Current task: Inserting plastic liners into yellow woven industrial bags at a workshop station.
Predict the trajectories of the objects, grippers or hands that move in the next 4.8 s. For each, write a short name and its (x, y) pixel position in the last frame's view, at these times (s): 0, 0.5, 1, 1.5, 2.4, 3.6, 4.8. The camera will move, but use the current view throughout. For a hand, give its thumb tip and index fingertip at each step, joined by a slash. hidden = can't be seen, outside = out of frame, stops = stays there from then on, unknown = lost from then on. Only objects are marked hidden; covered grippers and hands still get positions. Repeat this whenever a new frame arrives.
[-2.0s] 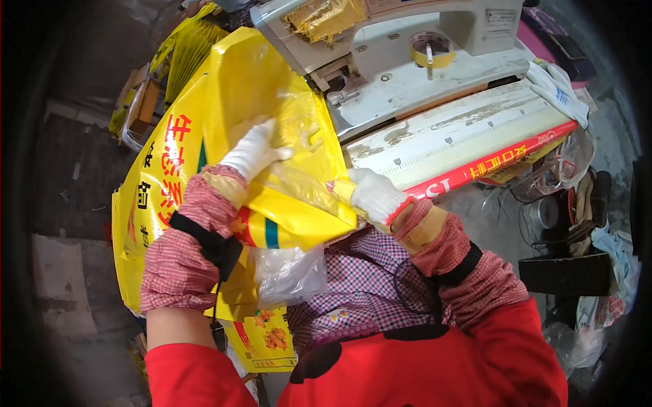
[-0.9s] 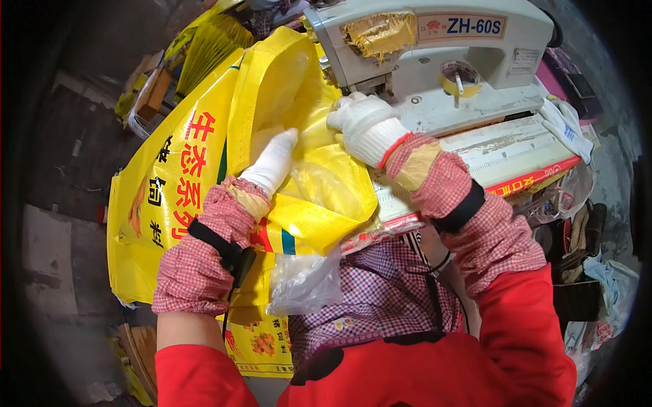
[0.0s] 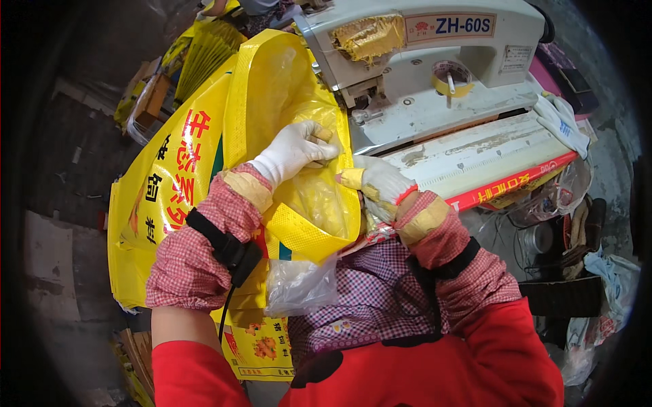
yellow woven feed bag: (222, 165) (226, 162) (224, 164) (219, 165) (223, 171) (205, 135) (205, 264)
left hand: (336, 148)/(328, 141) (341, 134)/(326, 133) (342, 139)/(338, 132) (343, 137)/(331, 138) (342, 181)/(358, 146) (278, 160)/(275, 160) (190, 321)/(199, 300)
right hand: (337, 172)/(328, 173) (330, 169)/(329, 167) (348, 144)/(359, 145) (350, 130)/(358, 142) (364, 126)/(361, 142) (338, 169)/(339, 156) (282, 377)/(256, 367)

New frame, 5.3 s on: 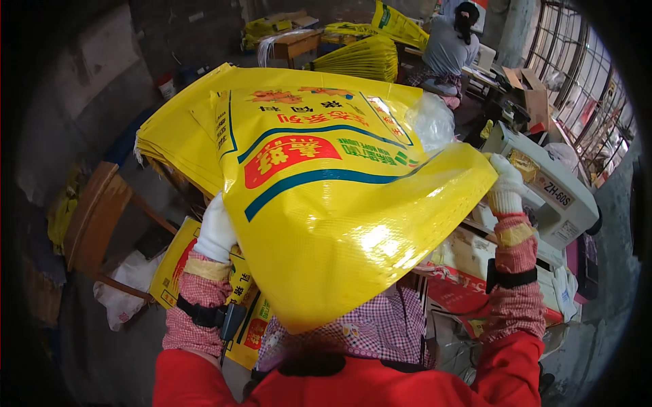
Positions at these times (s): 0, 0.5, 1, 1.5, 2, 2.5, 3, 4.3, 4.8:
yellow woven feed bag: (331, 188) (338, 202) (304, 215) (220, 285) (227, 284) (219, 286) (219, 304) stops
left hand: (230, 190)/(251, 181) (234, 203)/(240, 197) (182, 279)/(193, 273) (211, 390)/(215, 384) (249, 384)/(250, 385) (237, 376)/(239, 379) (233, 367)/(228, 370) (405, 221)/(397, 223) (396, 153)/(389, 163)
right hand: (487, 162)/(487, 152) (484, 255)/(498, 244) (441, 203)/(420, 196) (292, 275)/(292, 270) (318, 263)/(318, 244) (324, 263)/(327, 244) (292, 280)/(291, 258) (409, 189)/(406, 200) (400, 187)/(405, 194)

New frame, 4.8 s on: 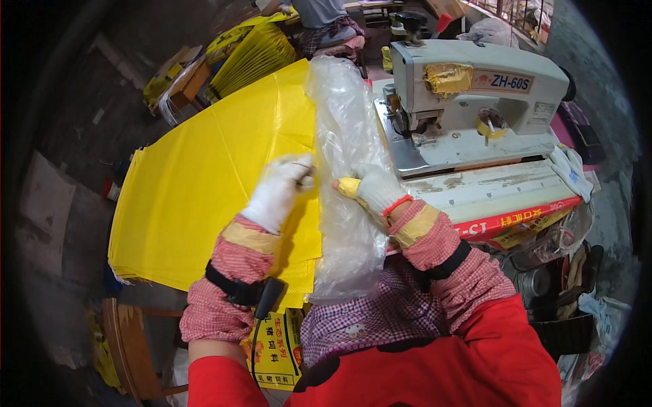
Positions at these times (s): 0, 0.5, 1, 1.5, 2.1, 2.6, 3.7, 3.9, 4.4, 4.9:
yellow woven feed bag: (219, 183) (219, 183) (219, 183) (219, 183) (213, 180) (228, 203) (217, 178) (245, 181) (245, 205) (261, 197)
clear plastic liner: (348, 168) (349, 170) (350, 176) (328, 166) (312, 195) (326, 209) (317, 145) (360, 156) (326, 182) (356, 189)
left hand: (307, 158)/(309, 170) (342, 190)/(336, 187) (305, 154)/(307, 161) (249, 126)/(253, 130) (254, 286)/(249, 278) (323, 123)/(339, 85) outside outside outside outside
right hand: (333, 186)/(347, 182) (351, 179)/(349, 191) (344, 197)/(347, 198) (359, 190)/(363, 181) (269, 172)/(277, 179) (252, 127)/(259, 132) (258, 291)/(256, 285) (333, 272)/(332, 262) (402, 185)/(409, 154) (368, 204)/(374, 198)

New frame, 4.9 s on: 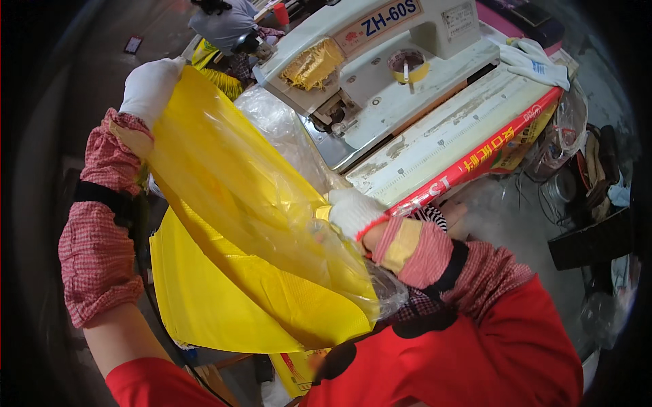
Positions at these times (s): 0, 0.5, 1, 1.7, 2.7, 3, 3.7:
yellow woven feed bag: (255, 234) (265, 259) (305, 227) (302, 223) (246, 227) (266, 189) (285, 202)
clear plastic liner: (290, 214) (295, 222) (349, 216) (345, 198) (302, 153) hidden hidden
left hand: (177, 69)/(174, 69) (211, 78)/(210, 76) (299, 130)/(302, 125) (302, 120)/(301, 115) (332, 176)/(340, 184) (265, 301)/(242, 277) (372, 341)/(366, 329)
right hand: (315, 215)/(326, 203) (274, 233)/(273, 222) (415, 256)/(417, 230) (390, 248)/(386, 233) (340, 155)/(332, 154) (342, 163)/(334, 159) (344, 170)/(348, 162)

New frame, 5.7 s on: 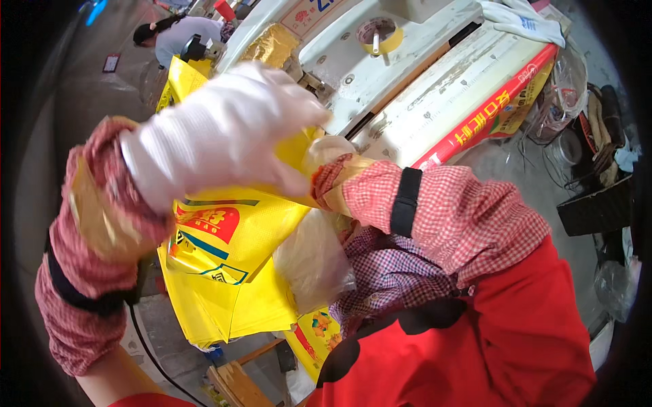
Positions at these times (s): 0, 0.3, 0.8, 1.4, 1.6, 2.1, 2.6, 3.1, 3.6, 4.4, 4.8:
yellow woven feed bag: (234, 219) (238, 182) (218, 153) (192, 202) (199, 213) (226, 192) (215, 187) (182, 205) (223, 183) (234, 210) (237, 208)
clear plastic liner: hidden hidden hidden (224, 201) (233, 215) (272, 171) (245, 179) (205, 210) (274, 192) (291, 178) (283, 178)
left hand: (294, 170)/(311, 131) (333, 300)/(329, 294) (336, 199)/(328, 191) (233, 312)/(237, 306) (247, 342)/(265, 334) (302, 215)/(301, 201) (230, 225)/(228, 219) (119, 248)/(113, 223) (243, 272)/(224, 249) (373, 253)/(366, 251) (330, 205)/(323, 216)
right hand: (304, 174)/(303, 165) (320, 174)/(321, 162) (314, 158)/(315, 147) (315, 185)/(303, 168) (314, 193)/(305, 177) (333, 218)/(333, 211) (321, 195)/(316, 190) (298, 170)/(286, 173) (323, 189)/(321, 185) (330, 231)/(330, 224) (332, 245)/(330, 246)

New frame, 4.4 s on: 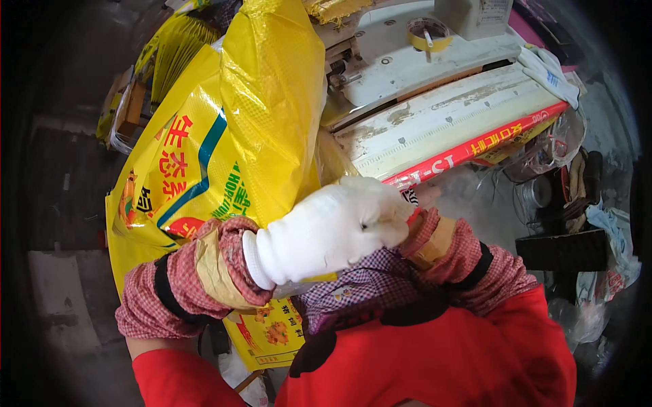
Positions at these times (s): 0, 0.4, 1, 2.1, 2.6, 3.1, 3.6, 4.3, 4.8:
yellow woven feed bag: (229, 153) (222, 157) (220, 162) (239, 168) (227, 175) (226, 179) (229, 184) (229, 184) (234, 185)
clear plastic liner: (314, 132) (286, 136) (283, 153) (310, 140) (294, 149) stops
left hand: (403, 236)/(386, 234) (341, 177)/(325, 188) (297, 198)/(282, 190) (319, 166)/(311, 159) (313, 186)/(298, 183) (305, 191)/(293, 186) stops
right hand: (340, 205)/(336, 199) (318, 225)/(313, 226) (333, 233)/(334, 243) (364, 223)/(375, 235) (355, 180)/(345, 176) (348, 180)/(338, 178) (350, 185)/(341, 183) (369, 182)/(362, 183) (353, 165)/(343, 167)

